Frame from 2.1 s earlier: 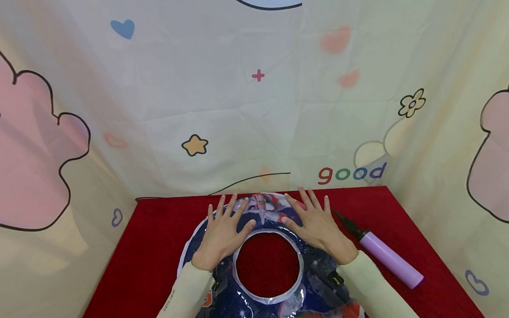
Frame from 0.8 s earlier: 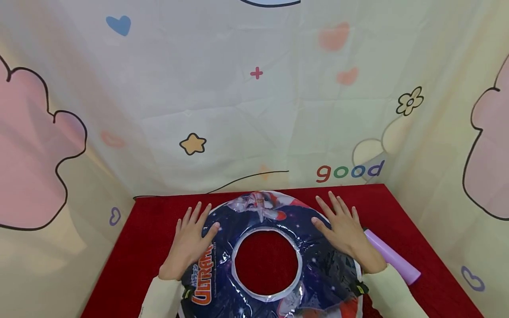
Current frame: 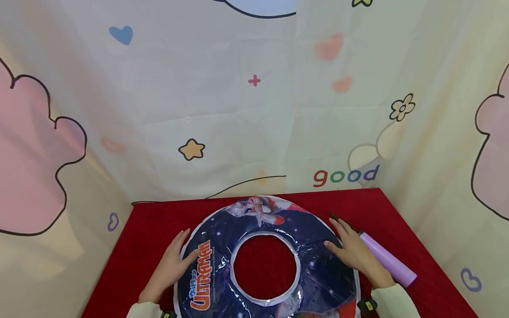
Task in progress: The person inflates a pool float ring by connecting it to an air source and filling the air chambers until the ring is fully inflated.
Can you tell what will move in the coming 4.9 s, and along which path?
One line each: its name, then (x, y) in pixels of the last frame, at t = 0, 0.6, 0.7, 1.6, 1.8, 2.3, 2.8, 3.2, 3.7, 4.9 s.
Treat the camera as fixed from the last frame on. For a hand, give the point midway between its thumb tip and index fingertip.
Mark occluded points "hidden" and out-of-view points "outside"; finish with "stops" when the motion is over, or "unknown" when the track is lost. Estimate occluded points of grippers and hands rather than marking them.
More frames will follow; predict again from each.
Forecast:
inflatable swim ring, navy printed and white: (265, 266) (265, 266) (265, 266) (265, 266) (264, 265) (265, 255) (264, 250) (263, 247) (263, 247) (262, 278)
left hand: (201, 233) (188, 241) (188, 242) (194, 253) (194, 253) (192, 247) (190, 245) (186, 244) stops
right hand: (326, 226) (330, 231) (331, 232) (330, 234) (330, 235) (332, 227) (333, 224) (334, 220) (341, 226) (336, 227)

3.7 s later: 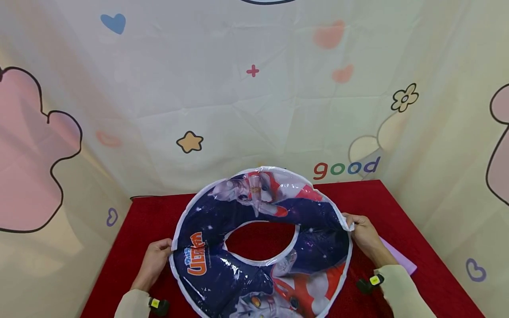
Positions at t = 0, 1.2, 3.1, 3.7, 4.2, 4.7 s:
inflatable swim ring, navy printed and white: (262, 243) (261, 273) (256, 199) (258, 223) (260, 225) (258, 217)
left hand: (183, 242) (185, 240) (170, 194) (176, 237) (177, 244) (173, 228)
right hand: (341, 222) (335, 221) (349, 172) (348, 211) (349, 219) (350, 209)

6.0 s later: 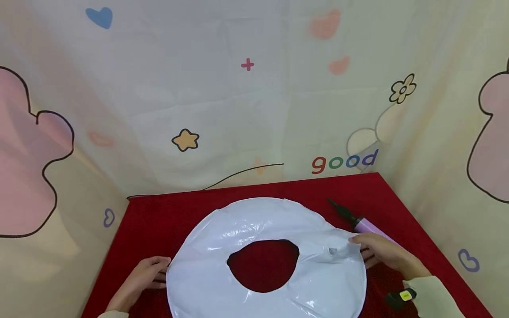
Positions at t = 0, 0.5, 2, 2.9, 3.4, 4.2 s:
inflatable swim ring, navy printed and white: (264, 263) (263, 261) (255, 248) (219, 253) stops
left hand: (179, 255) (184, 249) (177, 262) (143, 271) (154, 242) (268, 234)
right hand: (344, 233) (336, 228) (333, 227) (303, 240) (307, 233) (291, 235)

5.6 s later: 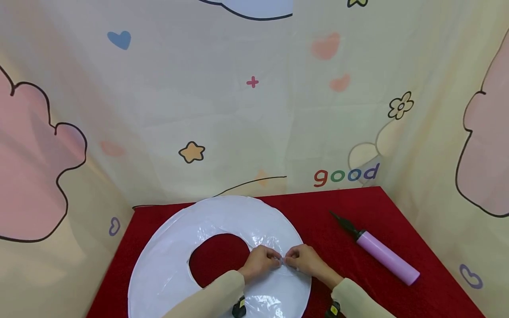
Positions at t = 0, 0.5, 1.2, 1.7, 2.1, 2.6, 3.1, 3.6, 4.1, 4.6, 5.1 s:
right hand: (286, 254) (285, 254) (286, 254) (287, 252) (286, 250) (283, 254) (283, 254) (285, 253) (297, 242) (334, 226) (356, 228)

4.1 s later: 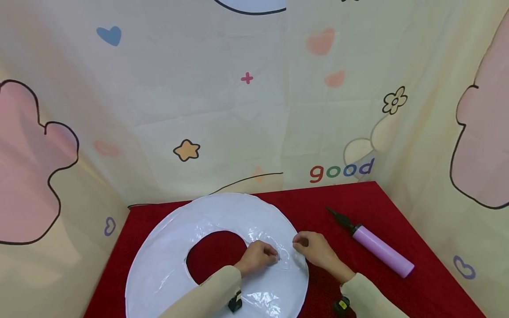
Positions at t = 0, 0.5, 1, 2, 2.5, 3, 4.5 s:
purple hand pump with black nozzle: (375, 244) (375, 244) (373, 242) (371, 236) (354, 236) (341, 239) (325, 225)
right hand: (293, 238) (330, 221) (352, 223) (345, 222) (333, 229) (322, 238) (315, 232)

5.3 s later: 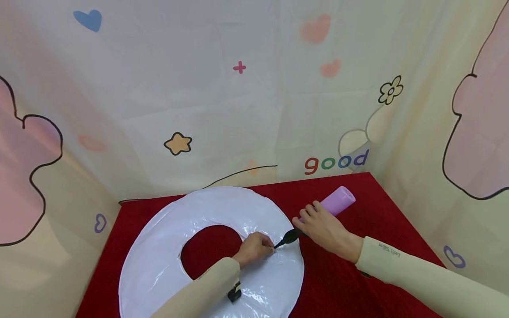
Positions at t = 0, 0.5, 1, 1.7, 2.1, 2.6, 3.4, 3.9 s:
purple hand pump with black nozzle: (317, 216) (313, 213) (313, 214) (310, 212) (312, 214) (321, 221) (327, 228) (329, 231)
left hand: (275, 244) (275, 243) (274, 243) (275, 244) (275, 244) (275, 244) (291, 233) (305, 236)
right hand: (308, 223) (304, 221) (304, 222) (301, 220) (302, 221) (312, 225) (316, 227) (317, 230)

